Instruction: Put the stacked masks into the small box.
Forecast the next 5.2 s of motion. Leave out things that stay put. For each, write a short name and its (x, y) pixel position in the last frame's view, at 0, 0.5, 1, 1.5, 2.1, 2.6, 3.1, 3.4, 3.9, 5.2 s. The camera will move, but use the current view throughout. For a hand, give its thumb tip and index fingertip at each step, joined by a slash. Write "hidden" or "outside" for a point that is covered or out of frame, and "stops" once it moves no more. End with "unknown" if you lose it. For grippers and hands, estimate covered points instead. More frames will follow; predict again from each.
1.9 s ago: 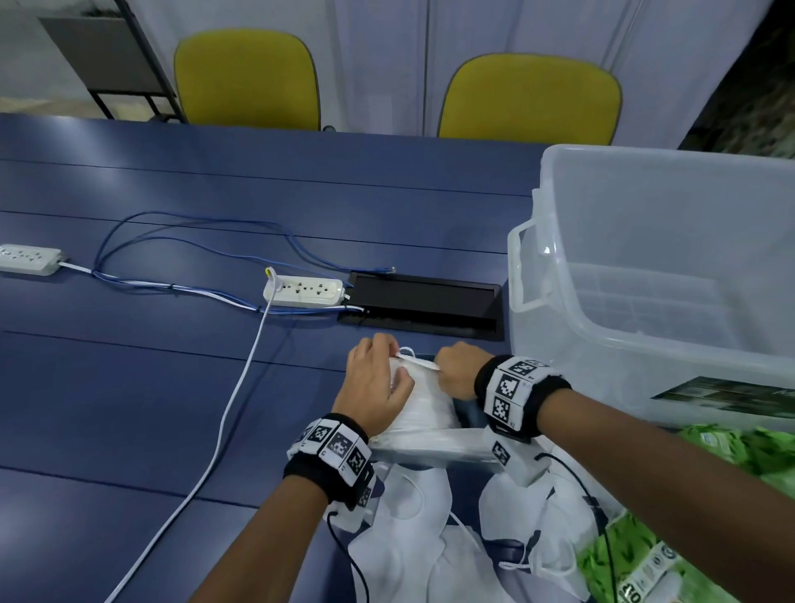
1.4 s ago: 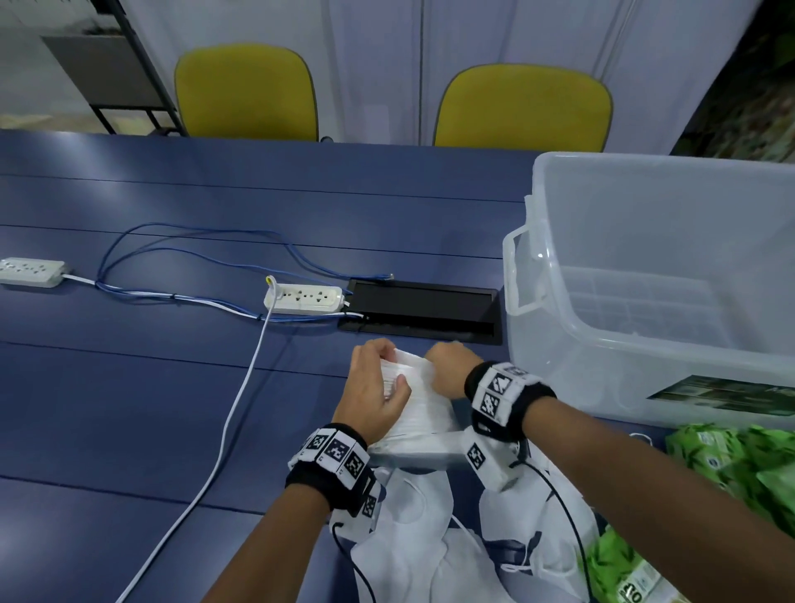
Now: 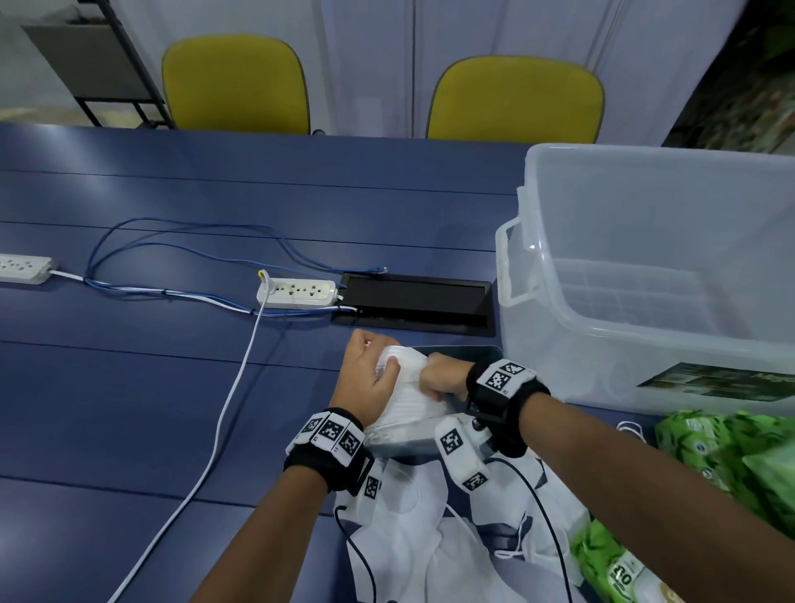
small bunch of white folded masks: (416, 541) (416, 541) (416, 541) (430, 544) (435, 529) (504, 531) (509, 559) (497, 555) (506, 549) (478, 553)
left hand: (393, 357)/(399, 348) (366, 351)/(361, 333) (374, 375)/(356, 347) outside/(422, 558) (401, 590)/(408, 550) (450, 535)/(433, 513) (485, 562)/(475, 525) (503, 578)/(515, 568) (460, 520)/(452, 496) (505, 548)/(514, 570)
right hand: (428, 397)/(427, 391) (407, 337)/(403, 352) (501, 389)/(486, 387) outside/(470, 587) (519, 593)/(497, 552) (600, 591)/(586, 584) outside outside (539, 582)/(551, 575) (532, 554)/(567, 588)

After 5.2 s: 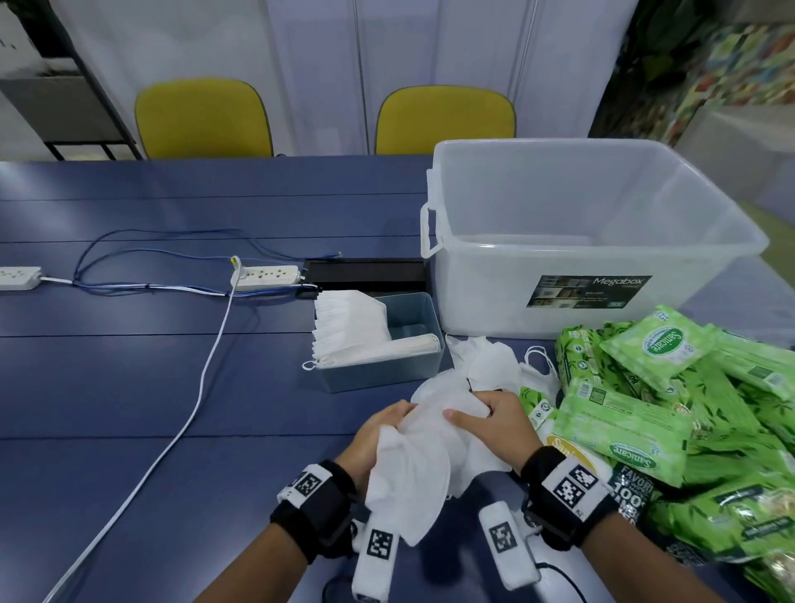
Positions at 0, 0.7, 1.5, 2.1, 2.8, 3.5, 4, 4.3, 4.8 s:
small bunch of white folded masks: (425, 458) (443, 426) (440, 409) (444, 419) (441, 413) (435, 410) (434, 398) (436, 408) (440, 406)
left hand: (420, 403)/(429, 419) (389, 410)/(397, 414) (383, 358)/(381, 365) (445, 412)/(441, 392) (418, 379)/(416, 363) (414, 369)/(416, 364) (420, 374)/(414, 360) (427, 380)/(427, 375) (432, 375)/(425, 360)
right hand: (445, 414)/(467, 426) (472, 405)/(476, 410) (463, 403)/(475, 424) (443, 400)/(440, 410) (455, 397)/(449, 401) (442, 411)/(444, 409) (462, 397)/(469, 360) (453, 407)/(458, 371) (473, 372)/(460, 363)

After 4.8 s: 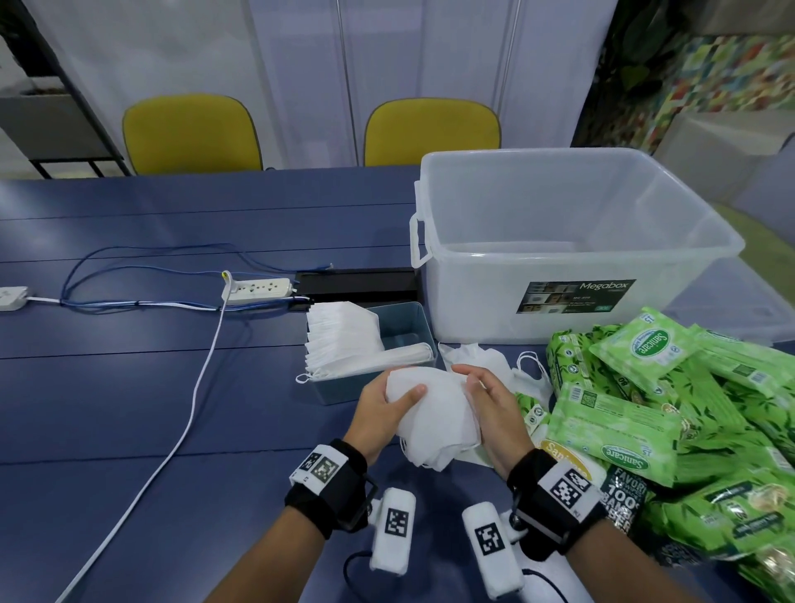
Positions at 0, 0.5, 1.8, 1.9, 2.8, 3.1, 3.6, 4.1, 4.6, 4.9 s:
small bunch of white folded masks: (434, 415) (423, 413) (433, 400) (429, 401) (378, 422) (374, 421) (402, 420) (385, 421) (388, 423) (394, 426)
left hand: (425, 384)/(417, 369) (424, 418)/(411, 395) (440, 379)/(439, 404) (427, 391)/(431, 406) (351, 402)/(358, 398) (367, 411)/(363, 401) (395, 393)/(402, 414) (376, 408)/(376, 406) (381, 409)/(364, 392) (377, 417)/(364, 387)
right hand: (466, 379)/(453, 371) (428, 429)/(447, 371) (426, 429)/(438, 416) (418, 438)/(427, 421) (470, 400)/(468, 379) (430, 398)/(449, 397) (411, 402)/(420, 405) (441, 399)/(437, 393) (462, 416)/(482, 385) (478, 405)/(463, 395)

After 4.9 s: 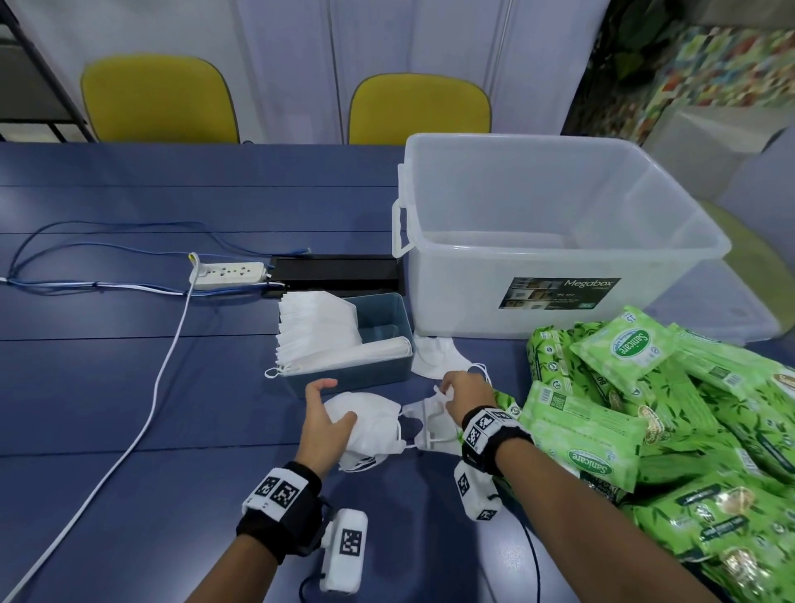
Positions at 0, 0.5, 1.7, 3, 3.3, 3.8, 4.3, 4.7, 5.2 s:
small bunch of white folded masks: (368, 424) (370, 400) (403, 419) (401, 414) (366, 395) (375, 392) (389, 383) (369, 391) (374, 391)
left hand: (350, 414)/(337, 383) (350, 400)/(370, 390) (396, 415)/(395, 416) (402, 400)/(391, 385) (361, 386)/(346, 373) (361, 380)/(369, 373) (395, 377)/(394, 410) (346, 372)/(361, 396) (348, 363)/(355, 356)
right hand: (456, 401)/(441, 390) (455, 366)/(456, 355) (443, 398)/(447, 392) (419, 387)/(436, 392) (470, 394)/(451, 362) (453, 367)/(466, 383) (377, 412)/(386, 412) (389, 384)/(392, 370) (446, 385)/(436, 357)

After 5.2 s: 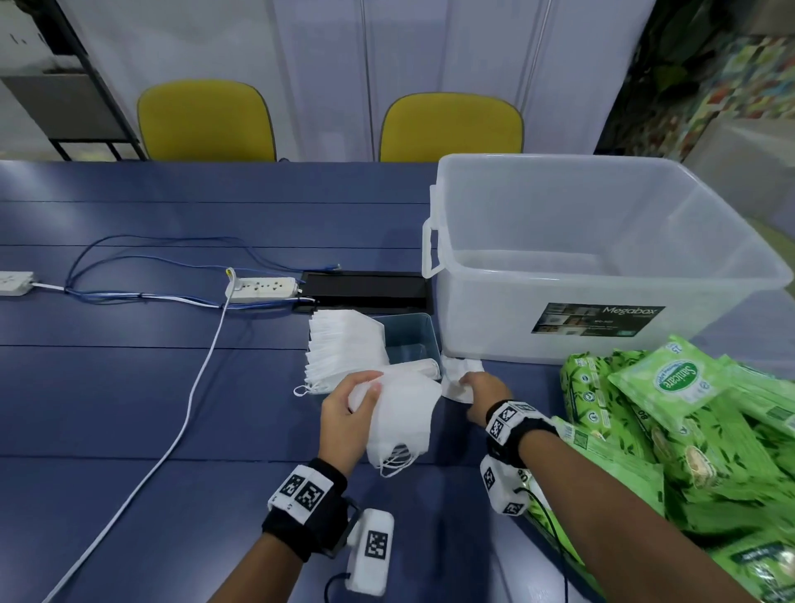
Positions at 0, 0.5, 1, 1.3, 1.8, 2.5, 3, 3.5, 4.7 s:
small bunch of white folded masks: (401, 415) (405, 406) (397, 387) (427, 416) (424, 420) (436, 397) (422, 428) (423, 453) (424, 412)
left hand: (375, 385)/(383, 379) (396, 392)/(388, 379) (392, 393)/(404, 387) (414, 409)/(425, 408) (433, 436)/(405, 365) (423, 417)/(390, 359) (419, 447)/(420, 402) (424, 470)/(423, 433) (399, 401)/(413, 396)
right hand: (474, 409)/(463, 380) (477, 395)/(470, 377) (476, 418)/(475, 419) (461, 394)/(459, 395) (423, 434)/(430, 353) (422, 423)/(428, 393) (437, 451)/(439, 445) (430, 467)/(424, 448) (435, 413)/(432, 405)

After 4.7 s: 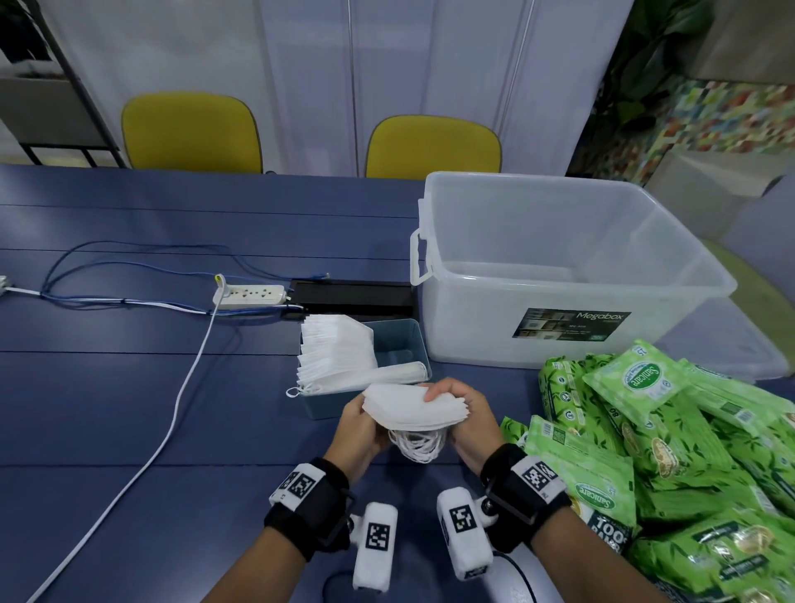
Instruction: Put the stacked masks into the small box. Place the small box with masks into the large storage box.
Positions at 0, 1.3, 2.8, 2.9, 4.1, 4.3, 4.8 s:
small blue-gray box: (369, 369) (369, 369) (357, 268) (395, 230) (567, 262) (570, 267) (577, 266)
thick stack of white masks: (337, 351) (337, 351) (320, 249) (349, 205) (526, 253) (530, 264) (528, 269)
small bunch of white folded masks: (415, 409) (385, 338) (420, 243) (469, 201) (593, 242) (595, 251) (604, 251)
left hand: (391, 400)/(404, 394) (391, 395)/(399, 378) (278, 261)/(293, 255) (300, 213)/(323, 214) (530, 230)/(503, 266) (525, 250)/(518, 260) (529, 252)/(503, 243)
right hand: (426, 409)/(424, 401) (395, 333)/(387, 327) (451, 283)/(449, 302) (490, 252)/(479, 268) (597, 260)/(603, 254) (603, 284)/(609, 275) (640, 228)/(622, 228)

